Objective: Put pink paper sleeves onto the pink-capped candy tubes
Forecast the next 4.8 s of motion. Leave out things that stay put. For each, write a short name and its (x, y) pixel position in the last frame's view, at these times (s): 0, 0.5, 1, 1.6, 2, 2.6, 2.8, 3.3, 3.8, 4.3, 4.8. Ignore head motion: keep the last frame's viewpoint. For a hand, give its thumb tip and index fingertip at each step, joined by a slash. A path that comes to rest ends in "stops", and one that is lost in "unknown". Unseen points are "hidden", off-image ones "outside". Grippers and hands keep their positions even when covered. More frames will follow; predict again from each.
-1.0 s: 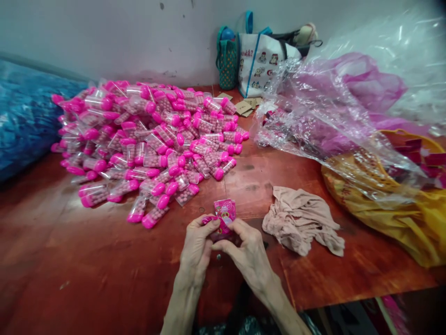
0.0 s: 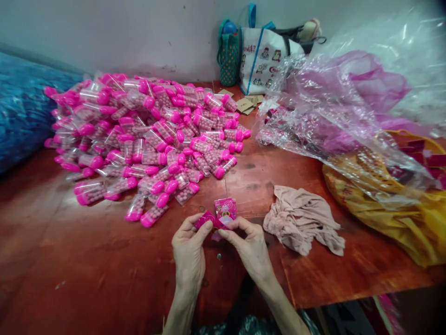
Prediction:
pink printed sleeve: (210, 223) (206, 227) (186, 227) (152, 230) (153, 229) (159, 221) (165, 219) (169, 213) (171, 211) (178, 211) (179, 212)
pink-capped candy tube: (187, 193) (187, 193) (187, 193) (194, 207) (191, 210) (190, 227) (191, 228) (191, 228) (193, 227) stops
left hand: (211, 223)/(205, 217) (207, 223)/(203, 229) (186, 227)/(184, 224) (144, 226)/(141, 219) (143, 227)/(140, 221) (151, 220)/(152, 215) (158, 219)/(158, 215) (176, 218)/(174, 215) (182, 218)/(185, 213) (182, 219)/(191, 211) (188, 221)/(193, 212)
right hand: (222, 230)/(223, 234) (217, 231)/(216, 226) (203, 226)/(199, 229) (181, 227)/(180, 224) (188, 222)/(188, 206) (185, 236)/(190, 217) (187, 237)/(190, 217) (189, 236)/(190, 214) (195, 237)/(192, 219) (190, 235)/(193, 220) (191, 234)/(191, 223)

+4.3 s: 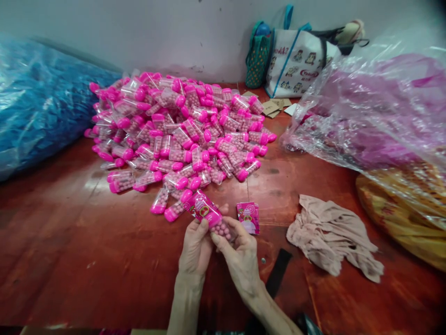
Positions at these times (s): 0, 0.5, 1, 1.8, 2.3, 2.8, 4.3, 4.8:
pink printed sleeve: (205, 209) (207, 211) (212, 208) (215, 210) (220, 215) (222, 220) hidden hidden
left hand: (209, 218)/(216, 211) (216, 221)/(220, 212) (223, 223)/(230, 212) (220, 223)/(227, 216) (225, 225)/(232, 218) (231, 234)/(234, 228) unknown
right hand: (215, 235)/(218, 220) (218, 235)/(217, 223) (227, 232)/(220, 236) (223, 228)/(219, 238) (226, 229)/(223, 239) (229, 234)/(226, 248) (252, 246)/(243, 233) (326, 252)/(320, 248)

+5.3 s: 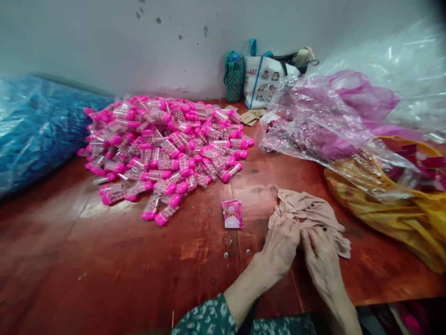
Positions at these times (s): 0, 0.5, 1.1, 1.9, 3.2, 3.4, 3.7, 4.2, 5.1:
pink printed sleeve: hidden (232, 214) (233, 214) (234, 214) (227, 218) (223, 217) (218, 219) (220, 218) (158, 233)
left hand: (293, 234)/(301, 238) (224, 219)/(223, 215) (230, 222)/(226, 217) (230, 216)/(228, 208) (230, 214)/(228, 215) (228, 215)/(225, 215) (224, 213)/(221, 216) (223, 218)/(213, 206) (156, 226)/(152, 225)
right hand: (305, 235)/(298, 235) (241, 220)/(243, 212) (248, 213)/(244, 212) (246, 213)/(241, 217) (235, 224)/(231, 233) (233, 224)/(227, 232) (229, 225)/(224, 227) (233, 222)/(227, 222) (190, 223)/(191, 227)

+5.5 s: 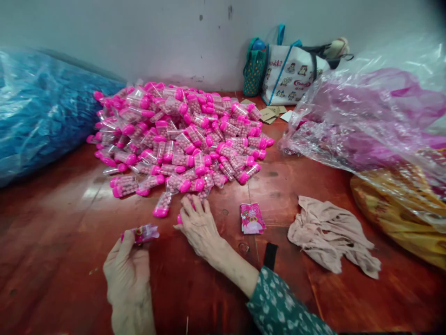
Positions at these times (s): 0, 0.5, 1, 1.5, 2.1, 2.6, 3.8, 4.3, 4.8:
pink printed sleeve: (141, 234) (133, 179) (174, 192) (176, 203) (190, 219) (211, 223) (239, 213) (245, 215) (231, 204)
pink-capped candy tube: (185, 217) (197, 221) (206, 221) (212, 230) (220, 242) (241, 243) (252, 232) (253, 233) (243, 229)
left hand: (136, 230)/(131, 233) (148, 172)/(143, 171) (183, 186)/(180, 183) (175, 198)/(170, 199) (183, 214)/(181, 211) (205, 219)/(205, 215) (235, 213)/(238, 215) (247, 224)/(247, 221) (235, 211)/(237, 209)
right hand: (176, 225)/(181, 210) (187, 228)/(195, 203) (201, 222)/(203, 205) (237, 227)/(225, 221) (217, 253)/(218, 227) (231, 247)/(241, 226) (246, 238)/(251, 218) (246, 239)/(258, 207) (245, 239)/(241, 226)

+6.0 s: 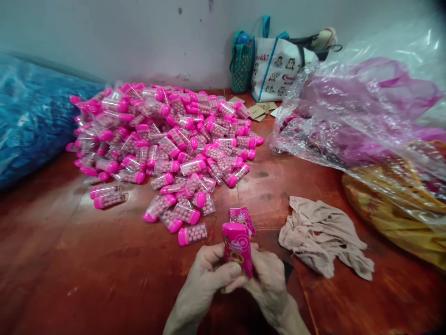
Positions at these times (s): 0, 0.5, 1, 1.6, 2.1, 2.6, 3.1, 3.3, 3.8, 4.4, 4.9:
pink printed sleeve: (238, 249) (162, 243) hidden hidden hidden hidden hidden hidden hidden hidden hidden
pink-capped candy tube: (238, 254) (165, 249) hidden hidden hidden hidden hidden hidden hidden hidden hidden
pink printed sleeve: hidden hidden (241, 223) (243, 219) (253, 217) (242, 235) (232, 238) (230, 246) (223, 242) (223, 248) (223, 256)
left hand: (244, 267)/(253, 252) (167, 258)/(177, 254) (104, 292)/(105, 283) (241, 239)/(245, 229) (241, 234)/(243, 227) (247, 231)/(250, 230) (239, 234)/(238, 237) (238, 235)/(236, 240) (228, 237)/(222, 228) (216, 238)/(219, 240) (213, 241)/(216, 249)
right hand: (232, 273)/(229, 250) (241, 263)/(238, 238) (299, 240)/(300, 235) (255, 225)/(256, 226) (266, 220)/(259, 218) (253, 246)/(248, 252) (241, 248)/(239, 261) (239, 250)/(236, 264) (239, 246)/(232, 254) (233, 249)/(228, 247) (232, 250)/(226, 253)

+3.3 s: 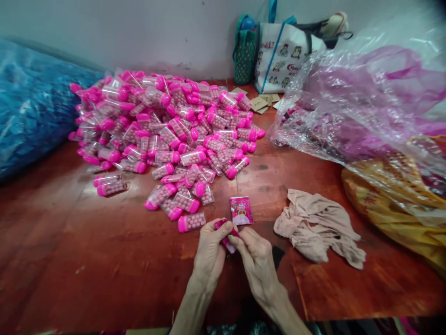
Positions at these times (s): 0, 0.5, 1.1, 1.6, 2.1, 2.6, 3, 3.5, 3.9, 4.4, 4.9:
pink printed sleeve: (227, 234) (221, 230) (220, 235) (220, 242) (162, 240) (167, 236) (184, 230) (194, 228) (191, 221) (199, 213) (206, 215)
pink-capped candy tube: (192, 222) (192, 222) (192, 222) (192, 222) (188, 222) (212, 232) (212, 238) (218, 236) (219, 232) stops
left hand: (234, 223)/(232, 227) (225, 224)/(220, 216) (213, 225)/(216, 227) (210, 228)/(213, 235) (148, 235)/(145, 234) (150, 229)/(152, 226) (171, 223)/(169, 223) (182, 219)/(177, 217) (194, 215)/(191, 206) (205, 221)/(214, 216) (214, 225)/(222, 218)
right hand: (236, 237)/(232, 249) (235, 232)/(229, 240) (229, 236)/(225, 234) (228, 237)/(222, 239) (188, 229)/(187, 219) (207, 232)/(208, 229) (201, 242)/(206, 239) (210, 239)/(209, 225) (211, 238)/(213, 222) (212, 239)/(213, 227) (214, 238)/(214, 228)

